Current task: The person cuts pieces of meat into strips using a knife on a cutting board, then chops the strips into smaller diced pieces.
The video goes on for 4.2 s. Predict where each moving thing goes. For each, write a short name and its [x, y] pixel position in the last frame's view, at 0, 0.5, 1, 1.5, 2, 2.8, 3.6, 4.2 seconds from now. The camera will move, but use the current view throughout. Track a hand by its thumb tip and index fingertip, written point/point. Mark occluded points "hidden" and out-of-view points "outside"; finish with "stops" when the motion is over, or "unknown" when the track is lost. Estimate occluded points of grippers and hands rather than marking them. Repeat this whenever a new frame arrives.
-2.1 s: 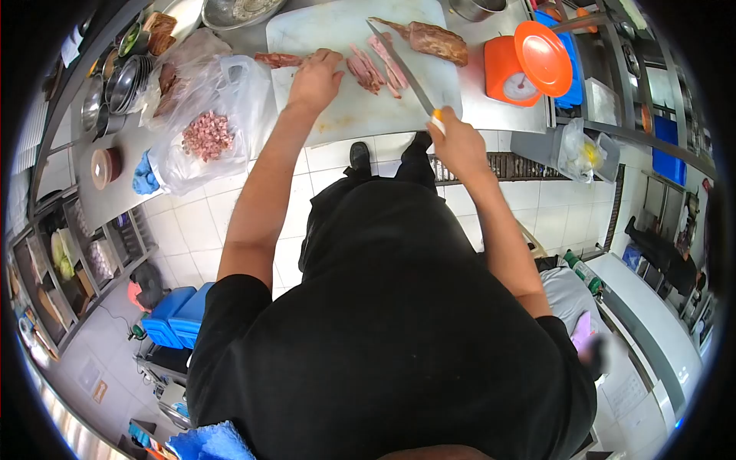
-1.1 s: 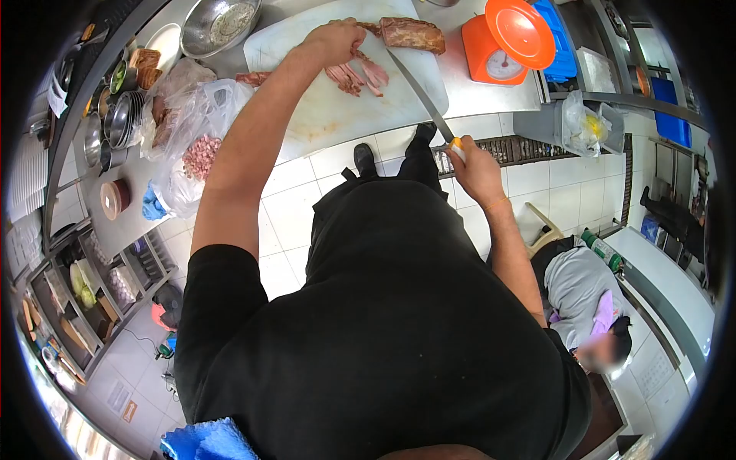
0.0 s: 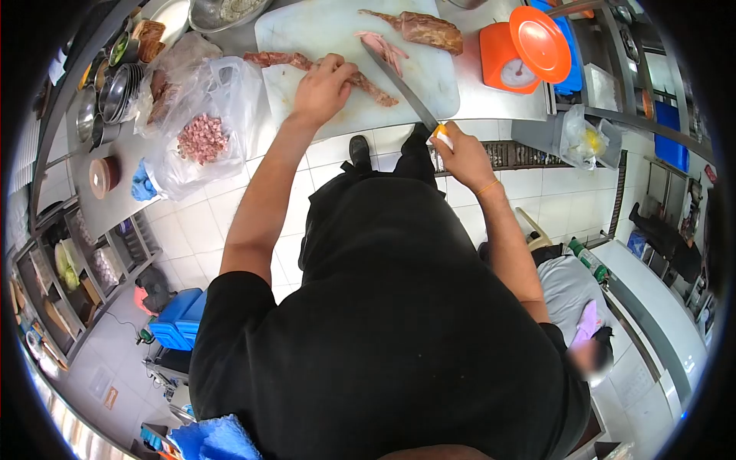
long knife with yellow and white handle: [421, 109] [400, 107] [373, 99] [378, 86] [383, 105] [366, 87] [358, 82] [357, 84]
long narrow piece of cured meat: [358, 79] [351, 84] [357, 94] stops
left hand: [348, 85]/[354, 69] [347, 94]/[349, 76] [350, 104]/[350, 88] [351, 98]/[357, 79] [355, 94]/[353, 85] [355, 91]/[352, 82] [350, 90]/[347, 83] [347, 90]/[344, 85]
right hand: [434, 139]/[447, 133] [416, 140]/[430, 133] [387, 133]/[401, 125] [393, 117]/[405, 105] [402, 136]/[416, 127] [383, 112]/[393, 101] [373, 112]/[386, 98] [371, 113]/[384, 101]

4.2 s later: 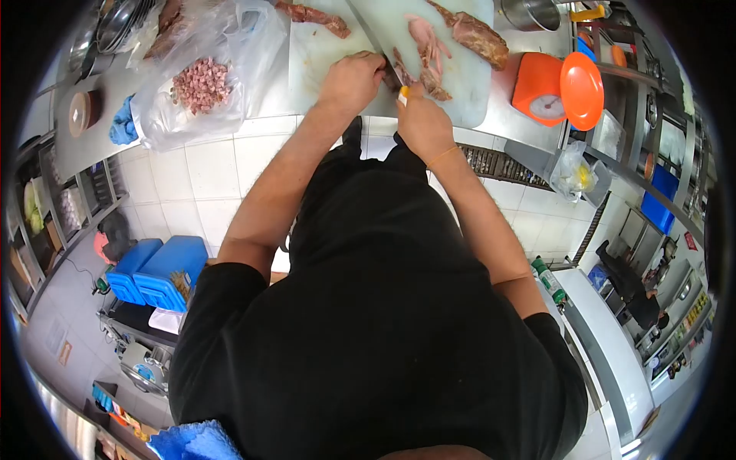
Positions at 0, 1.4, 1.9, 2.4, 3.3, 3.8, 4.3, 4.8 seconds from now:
long knife with yellow and white handle: [393, 69] [428, 74] [475, 107] [468, 114] [441, 110] [436, 99] [420, 77] [421, 77]
left hand: [380, 72]/[379, 66] [382, 74]/[382, 68] [425, 92]/[435, 77] [408, 94]/[412, 86] [391, 59]/[392, 39] [394, 64]/[397, 55] stops
right hand: [399, 103]/[414, 95] [432, 109]/[447, 101] [468, 141]/[483, 140] [465, 147]/[478, 147] [446, 142]/[461, 136] [443, 128]/[458, 122] [427, 110]/[441, 103] [426, 110]/[440, 104]

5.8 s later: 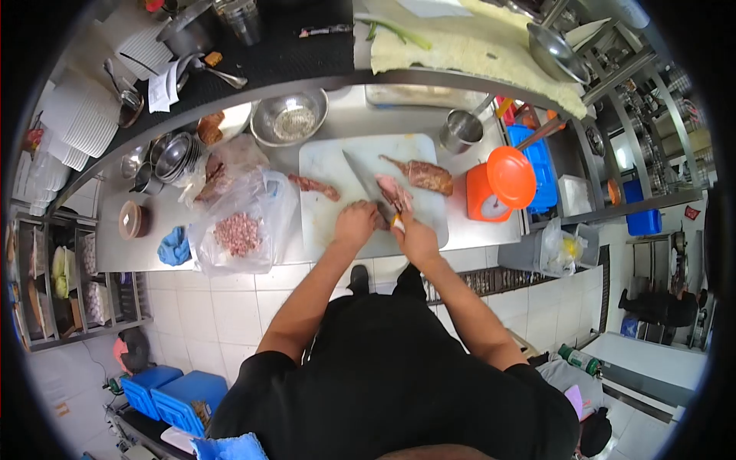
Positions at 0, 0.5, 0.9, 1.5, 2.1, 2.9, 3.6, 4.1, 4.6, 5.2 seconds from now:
long knife with yellow and white handle: [388, 208] [388, 212] [400, 237] [386, 217] [388, 220] [394, 236] [385, 192] stops
right hand: [394, 229]/[403, 219] [396, 240]/[406, 230] [408, 260]/[419, 252] [394, 239]/[404, 229] [396, 245]/[406, 236] [399, 258]/[410, 249] [398, 220]/[408, 205] [439, 179]/[445, 166] [619, 301]/[645, 250] [660, 271]/[680, 226]

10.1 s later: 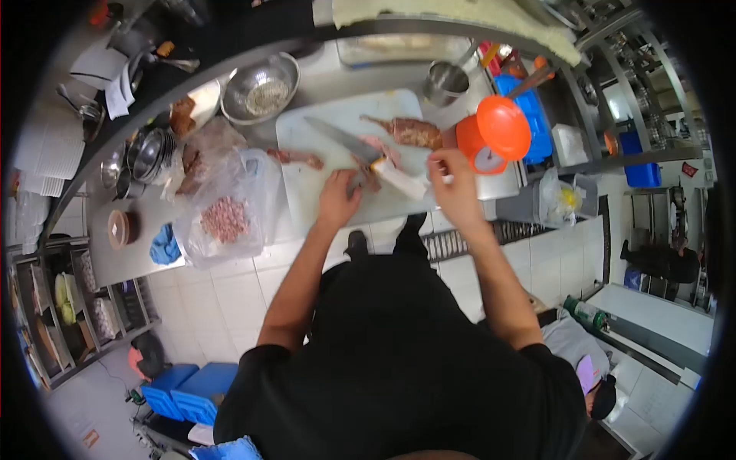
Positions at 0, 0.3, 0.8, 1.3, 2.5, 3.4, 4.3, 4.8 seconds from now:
long knife with yellow and white handle: [367, 153] [370, 155] [369, 147] [424, 180] [416, 190] [399, 166] [394, 170] [399, 178]
bunch of pink meat strips: [374, 159] [374, 159] [374, 159] [379, 160] [371, 167] [364, 172] stops
left hand: [354, 190]/[352, 173] [359, 188]/[355, 171] [359, 187]/[356, 171] [367, 187]/[361, 163] [390, 172]/[368, 143] [383, 162]/[381, 159] [381, 166]/[379, 162] [378, 169]/[375, 163]
right hand: [433, 167]/[439, 155] [397, 202]/[408, 179] [387, 170]/[392, 155] [433, 204]/[440, 194] [428, 218]/[436, 207] [411, 189]/[421, 181] [407, 193]/[415, 186] [411, 199]/[419, 190]

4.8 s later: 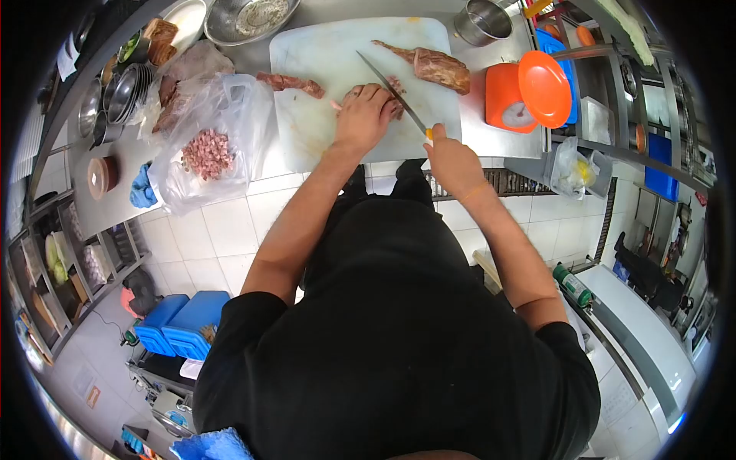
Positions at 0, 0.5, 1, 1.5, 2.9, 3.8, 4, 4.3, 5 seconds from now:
long knife with yellow and white handle: [415, 118] [411, 114] [402, 102] [388, 95] [378, 102] [391, 129] [386, 130] [374, 109] [371, 111]
left hand: [390, 105]/[388, 97] [384, 105]/[384, 98] [380, 103]/[381, 97] [377, 105]/[378, 100] [368, 108]/[369, 101] [358, 111]/[359, 103] [359, 111]/[361, 103] [357, 113]/[360, 103] [351, 113]/[355, 106]
right hand: [426, 146]/[436, 136] [425, 145]/[436, 134] [414, 128]/[425, 120] [399, 120]/[411, 111] [389, 129]/[401, 119] [400, 159]/[414, 149] [393, 160]/[407, 152] [384, 134]/[398, 124] [380, 136]/[393, 127]

